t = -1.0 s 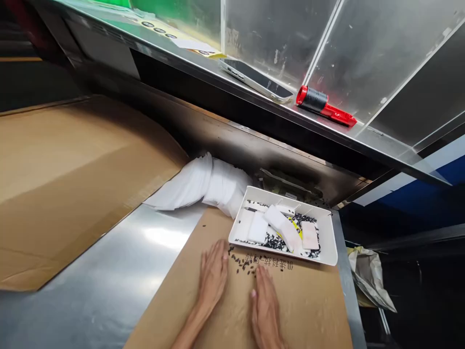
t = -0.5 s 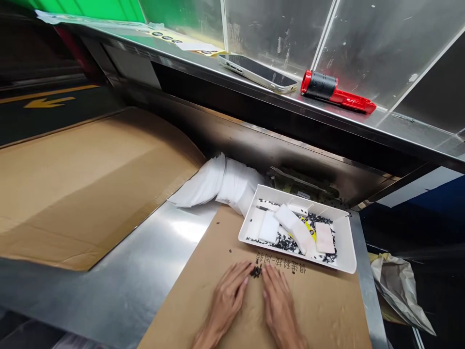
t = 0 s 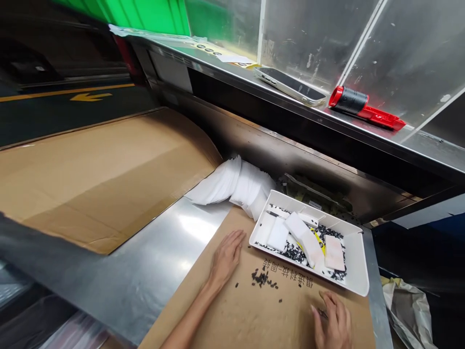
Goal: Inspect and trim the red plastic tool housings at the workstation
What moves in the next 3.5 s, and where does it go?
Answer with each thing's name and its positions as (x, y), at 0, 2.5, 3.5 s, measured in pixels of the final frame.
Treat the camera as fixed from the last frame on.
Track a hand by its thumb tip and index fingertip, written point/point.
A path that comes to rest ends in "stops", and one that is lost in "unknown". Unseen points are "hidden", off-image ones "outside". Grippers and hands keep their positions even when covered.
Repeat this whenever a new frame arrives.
left hand: (243, 241)/(246, 233) (323, 267)/(325, 262) unknown
right hand: (310, 303)/(314, 291) (300, 239)/(298, 242) (297, 242)/(293, 246)

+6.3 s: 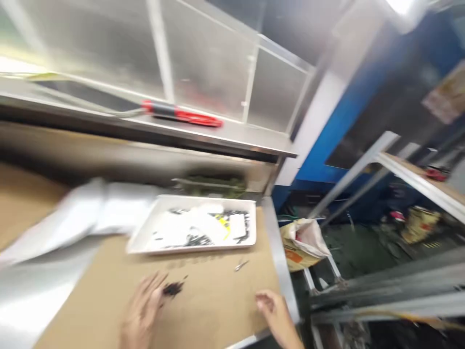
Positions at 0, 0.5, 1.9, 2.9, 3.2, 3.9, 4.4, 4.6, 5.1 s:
pile of small black plastic scraps: (172, 289) (168, 302) outside outside outside outside outside outside outside
left hand: (140, 297)/(148, 287) outside (107, 347)/(109, 344) outside outside/(120, 344) outside/(118, 348) outside outside outside
right hand: (263, 302)/(256, 296) (158, 315)/(156, 297) (155, 317)/(145, 321) (153, 323)/(150, 324) (150, 317)/(158, 319) (147, 325)/(155, 325) (135, 325)/(147, 321) (127, 338)/(140, 336) outside/(114, 348)

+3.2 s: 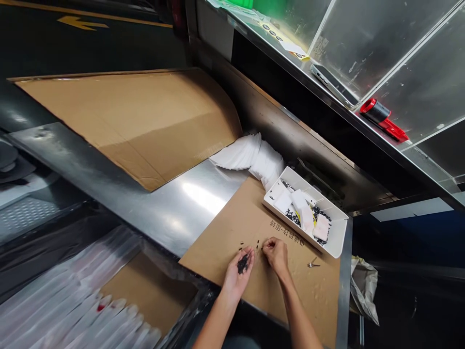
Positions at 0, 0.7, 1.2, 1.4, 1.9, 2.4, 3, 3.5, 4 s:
pile of small black plastic scraps: (243, 264) (241, 268) (237, 273) (235, 275) (220, 283) (213, 287) (199, 291) (196, 297) (221, 287)
left hand: (243, 250)/(246, 247) (242, 252)/(245, 250) (237, 256)/(239, 256) (234, 258)/(238, 253) (220, 264)/(222, 262) (212, 265)/(216, 260) (200, 268)/(205, 262) (202, 270)/(199, 277) (222, 267)/(220, 269)
right hand: (258, 244)/(261, 249) (257, 248)/(260, 252) (252, 242)/(256, 245) (249, 247)/(253, 252) (237, 245)/(241, 246) (226, 261)/(232, 260) (210, 274)/(215, 277) (219, 253)/(223, 254) (261, 249)/(264, 252)

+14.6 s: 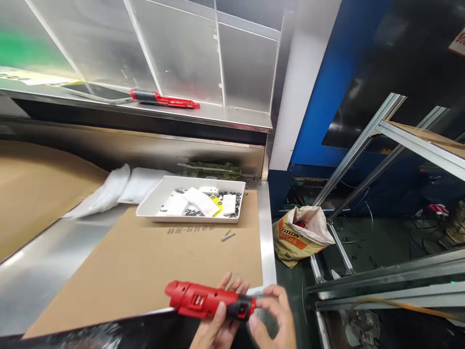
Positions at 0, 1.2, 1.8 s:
red tool housing with black band: (211, 302) (93, 257) (131, 238)
left hand: (221, 298)/(226, 278) (121, 252)/(134, 245) (138, 232)/(158, 226)
right hand: (245, 313)/(243, 308) (133, 248)/(141, 245) (144, 245)/(155, 239)

